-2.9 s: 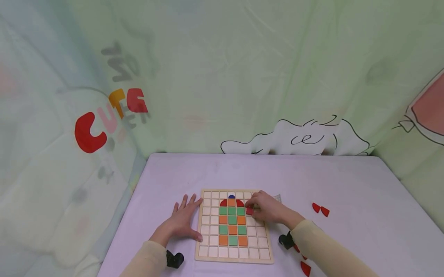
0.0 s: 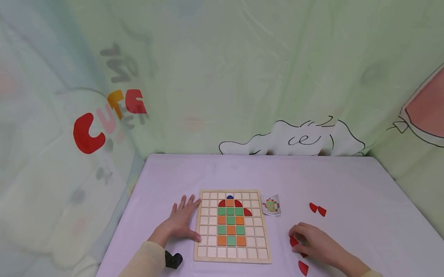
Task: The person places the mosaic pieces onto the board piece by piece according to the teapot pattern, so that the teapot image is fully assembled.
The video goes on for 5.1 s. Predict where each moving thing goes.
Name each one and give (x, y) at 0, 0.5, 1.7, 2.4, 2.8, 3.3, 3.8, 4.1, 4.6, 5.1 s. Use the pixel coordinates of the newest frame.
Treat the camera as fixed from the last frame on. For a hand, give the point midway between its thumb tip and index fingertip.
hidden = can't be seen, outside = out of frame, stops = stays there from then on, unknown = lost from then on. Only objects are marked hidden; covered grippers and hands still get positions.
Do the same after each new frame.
red quarter-circle tile: (294, 242) (296, 243) (294, 236) (294, 236) (285, 231) (264, 222) (258, 220) stops
right hand: (299, 244) (302, 240) (301, 239) (302, 237) (293, 233) (273, 224) (267, 222) (266, 222) (269, 224) (275, 224)

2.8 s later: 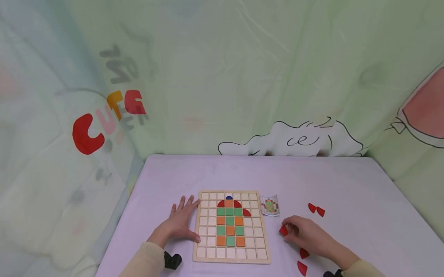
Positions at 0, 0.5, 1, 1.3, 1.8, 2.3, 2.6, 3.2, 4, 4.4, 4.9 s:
red quarter-circle tile: (284, 231) (263, 223) (257, 221) stops
red quarter-circle tile: (304, 254) (304, 254) (304, 254) (304, 254) (304, 254) (304, 254) (304, 254) (304, 252) (296, 247) (293, 243) (296, 241)
right hand: (292, 233) (272, 225) (266, 222) (265, 223) (268, 225) (274, 224) (295, 233) (312, 252) (302, 249) (301, 244) (301, 244)

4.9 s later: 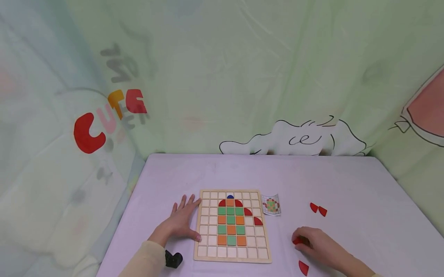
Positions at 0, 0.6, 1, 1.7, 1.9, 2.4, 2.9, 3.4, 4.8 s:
red quarter-circle tile: (298, 241) (295, 236) (285, 235) (273, 231) (267, 232) (262, 225) (263, 231) (265, 230) (260, 231)
right hand: (302, 244) (300, 237) (291, 234) (280, 232) (275, 232) (273, 226) (272, 235) (273, 233) (272, 227)

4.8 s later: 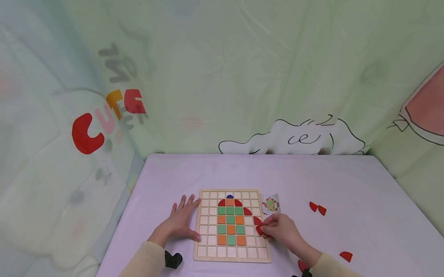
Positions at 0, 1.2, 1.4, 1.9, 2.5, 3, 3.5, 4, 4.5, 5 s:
red quarter-circle tile: (302, 265) (302, 265) (302, 265) (302, 265) (302, 265) (302, 265) (302, 265) (304, 267) (302, 263) (288, 250)
right hand: (272, 227) (270, 236) (270, 235) (269, 232) (271, 230) (281, 229) (303, 246) (306, 266) (305, 262) (294, 250)

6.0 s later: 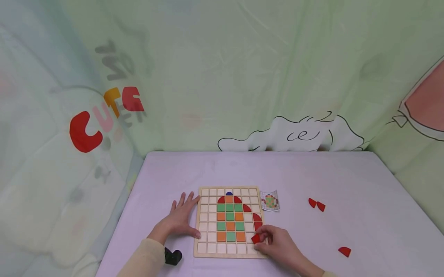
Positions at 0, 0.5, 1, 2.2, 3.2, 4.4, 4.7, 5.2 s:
red quarter-circle tile: (345, 251) (345, 251) (345, 251) (345, 251) (345, 251) (344, 249) (339, 248) (336, 246)
right hand: (264, 239) (262, 239) (262, 239) (261, 236) (298, 229) (348, 250) (345, 245) (340, 245)

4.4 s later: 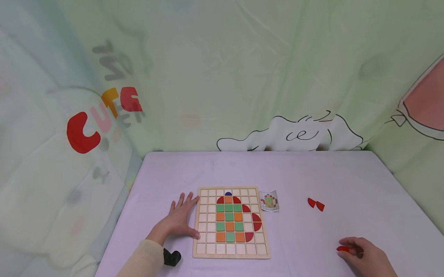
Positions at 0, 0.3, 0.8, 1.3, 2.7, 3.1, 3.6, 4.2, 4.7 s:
red quarter-circle tile: (343, 249) (338, 248) (335, 246) (289, 223) (204, 216) stops
right hand: (348, 249) (344, 245) (339, 245) (295, 224) (212, 218) (212, 219) (212, 218) (215, 218) (226, 210)

